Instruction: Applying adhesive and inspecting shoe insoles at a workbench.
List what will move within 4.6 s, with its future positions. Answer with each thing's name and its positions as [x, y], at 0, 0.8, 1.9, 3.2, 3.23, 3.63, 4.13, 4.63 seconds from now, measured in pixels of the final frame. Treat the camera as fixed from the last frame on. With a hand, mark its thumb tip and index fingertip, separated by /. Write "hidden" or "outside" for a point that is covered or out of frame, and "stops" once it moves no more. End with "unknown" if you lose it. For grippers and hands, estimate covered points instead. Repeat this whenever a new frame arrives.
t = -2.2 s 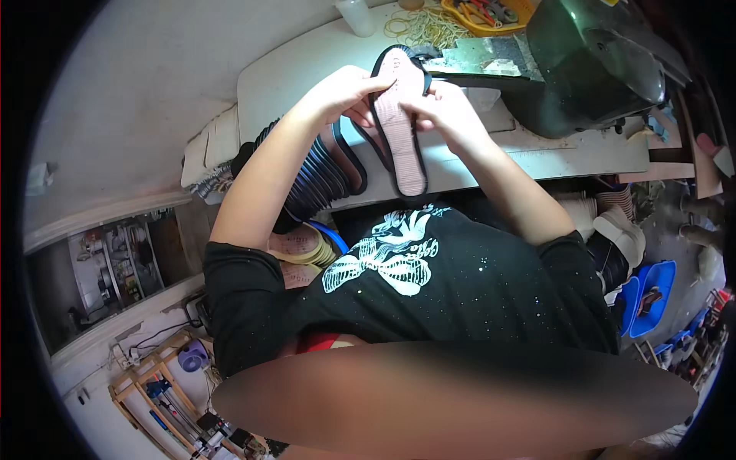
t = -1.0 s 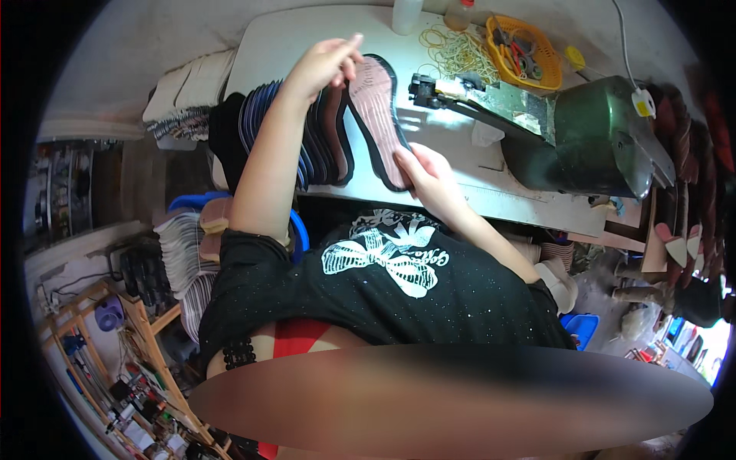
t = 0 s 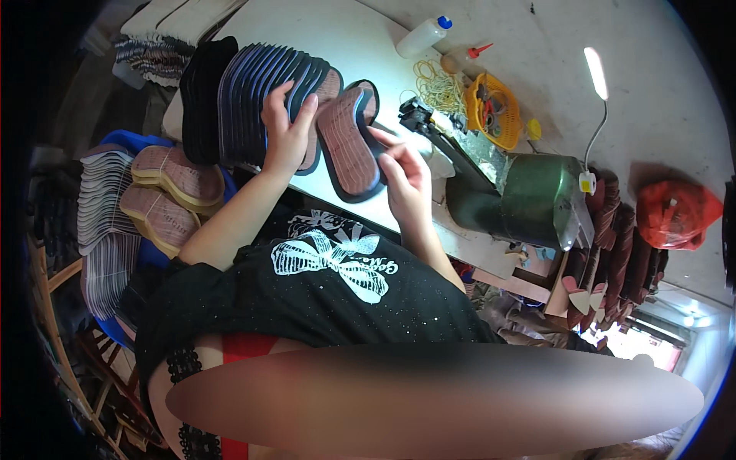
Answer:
pink insole with black edging: [348, 144] [401, 156] [417, 141] [423, 106] [423, 106] [408, 99] [390, 151] [409, 142]
left hand: [311, 97]/[295, 85] [426, 119]/[424, 105] [425, 100]/[422, 100] [428, 108]/[425, 95] [429, 108]/[425, 95] [424, 107]/[411, 97] [441, 124]/[412, 123] [439, 103]/[401, 92]
right hand: [383, 158]/[384, 166] [422, 153]/[415, 133] [432, 136]/[428, 148] [447, 125]/[424, 120] [447, 125]/[423, 120] [447, 122]/[425, 119] [436, 133]/[431, 136] [425, 154]/[415, 149]

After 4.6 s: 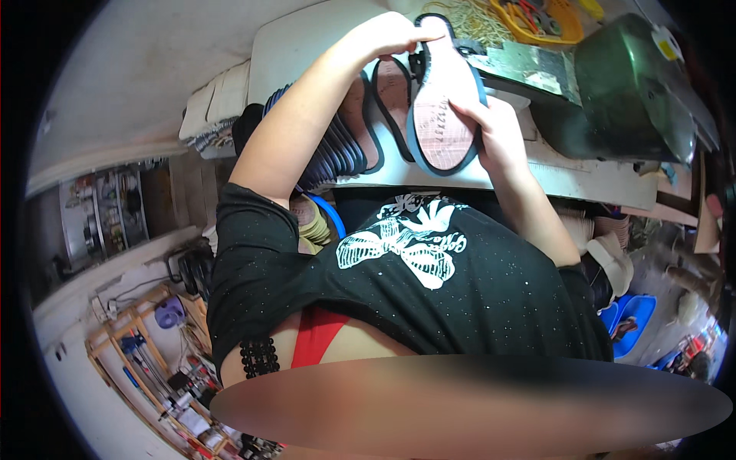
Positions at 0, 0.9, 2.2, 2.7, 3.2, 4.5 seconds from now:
pink insole with black edging: [444, 98] [423, 62] [413, 109] [437, 98] [440, 74] [407, 140]
left hand: [448, 40]/[411, 53] [434, 46]/[429, 8] [433, 65]/[412, 78] [434, 68]/[413, 86] [405, 40]/[401, 56] [199, 282]/[191, 227]
right hand: [458, 104]/[450, 103] [439, 82]/[425, 84] [427, 89]/[433, 84] [452, 111]/[454, 122] [445, 92]/[449, 111] [380, 138]/[394, 129]

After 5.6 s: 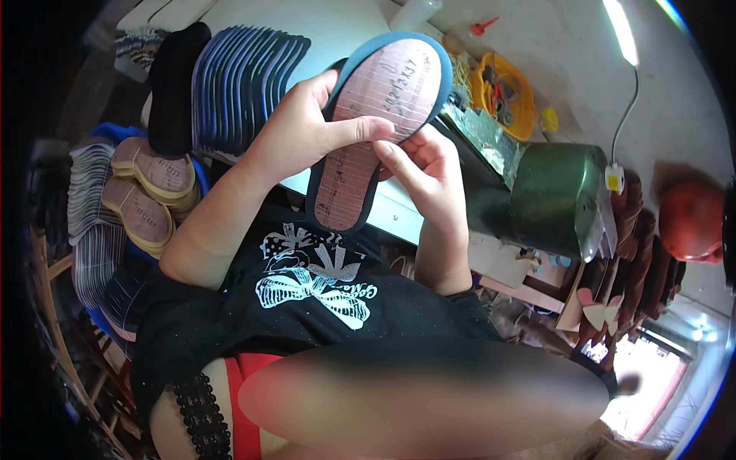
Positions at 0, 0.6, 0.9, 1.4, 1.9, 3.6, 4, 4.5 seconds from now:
pink insole with black edging: [368, 129] [369, 123] [367, 133] [383, 112] [388, 98] [374, 137] [382, 97] [392, 87]
left hand: [386, 132]/[375, 94] [406, 123]/[378, 79] [385, 77]/[382, 68] [417, 64]/[411, 62] [428, 46]/[411, 50] [423, 82]/[389, 100] [423, 68]/[403, 60] [424, 68]/[412, 58]
right hand: [381, 149]/[376, 129] [382, 150]/[380, 160] [400, 122]/[393, 136] [429, 120]/[415, 121] [415, 133]/[389, 135] [410, 155]/[391, 146] [406, 121]/[393, 111] [398, 104]/[374, 103]

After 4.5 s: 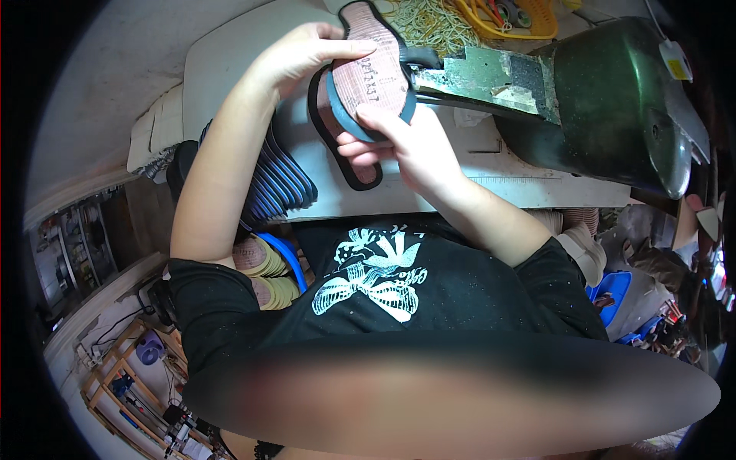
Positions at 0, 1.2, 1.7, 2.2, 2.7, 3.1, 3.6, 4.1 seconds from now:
pink insole with black edging: [371, 71] [374, 150] [386, 113] [309, 141] [304, 134] stops
pink insole with black edging: hidden hidden hidden hidden hidden hidden [307, 143] [329, 182]
left hand: [368, 48]/[357, 38] [379, 80]/[356, 97] [383, 64]/[352, 88] [254, 98]/[259, 105] [299, 173]/[295, 151] [307, 164]/[290, 145] [304, 160]/[290, 148] [267, 153]/[281, 123]
right hand: [364, 113]/[348, 121] [373, 138]/[372, 132] [403, 135]/[404, 157] [333, 164]/[353, 174] [322, 176]/[314, 139] [323, 169]/[329, 160] [334, 130]/[337, 128] [396, 165]/[369, 147]

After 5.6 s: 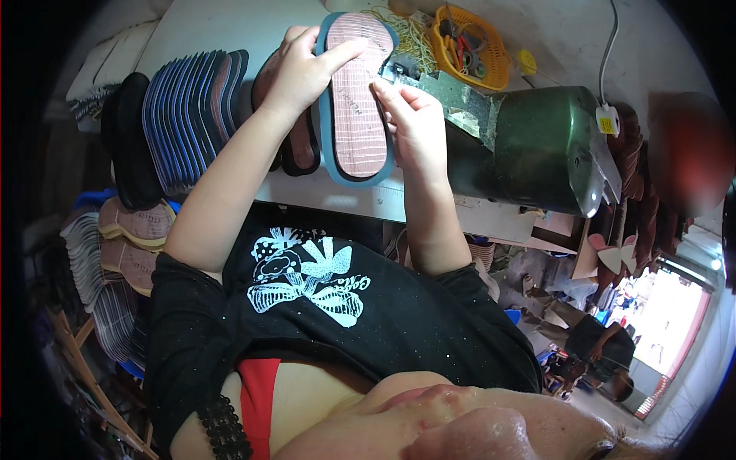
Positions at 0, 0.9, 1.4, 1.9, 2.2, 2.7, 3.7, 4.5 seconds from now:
pink insole with black edging: [357, 100] [386, 51] [359, 44] [311, 91] [360, 139] [375, 97] [358, 55] [317, 88]
left hand: [358, 46]/[350, 39] [379, 49]/[385, 10] [365, 52]/[347, 36] [355, 70]/[322, 70] [370, 66]/[338, 88] [369, 31]/[327, 46] [362, 47]/[380, 23] [349, 67]/[322, 67]
right hand: [378, 88]/[372, 101] [369, 84]/[348, 82] [383, 74]/[352, 73] [378, 80]/[358, 77] [382, 101]/[375, 109] [367, 106]/[356, 100] [370, 78]/[347, 79] [377, 78]/[357, 75]

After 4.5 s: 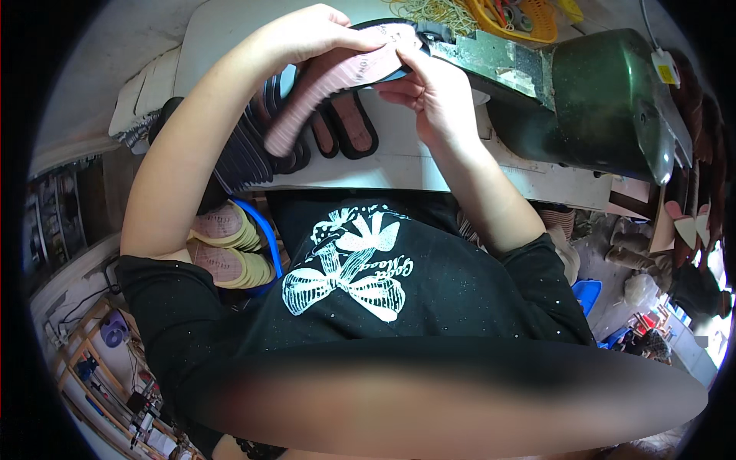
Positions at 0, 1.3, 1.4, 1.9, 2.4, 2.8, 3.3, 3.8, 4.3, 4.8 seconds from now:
pink insole with black edging: [339, 78] [396, 58] [369, 80] [302, 71] stops
pink insole with black edging: hidden hidden hidden [286, 102] [298, 122] [301, 148] [334, 147] [362, 145] [387, 98] [402, 71]
left hand: [378, 46]/[353, 51] [383, 20]/[365, 40] [343, 42]/[342, 65] [289, 138]/[285, 122] [278, 121]/[253, 113] [259, 120]/[283, 104] [329, 125]/[324, 97] [376, 122]/[361, 73] [373, 51]/[361, 43] [392, 28]/[364, 16]
right hand: [409, 52]/[390, 52] [413, 95]/[403, 112] [381, 121]/[377, 137] [304, 140]/[315, 132] [320, 135]/[333, 132] [365, 183]/[367, 172] [352, 149]/[342, 124] [379, 166]/[366, 126] [401, 85]/[396, 95] [420, 76]/[414, 80]

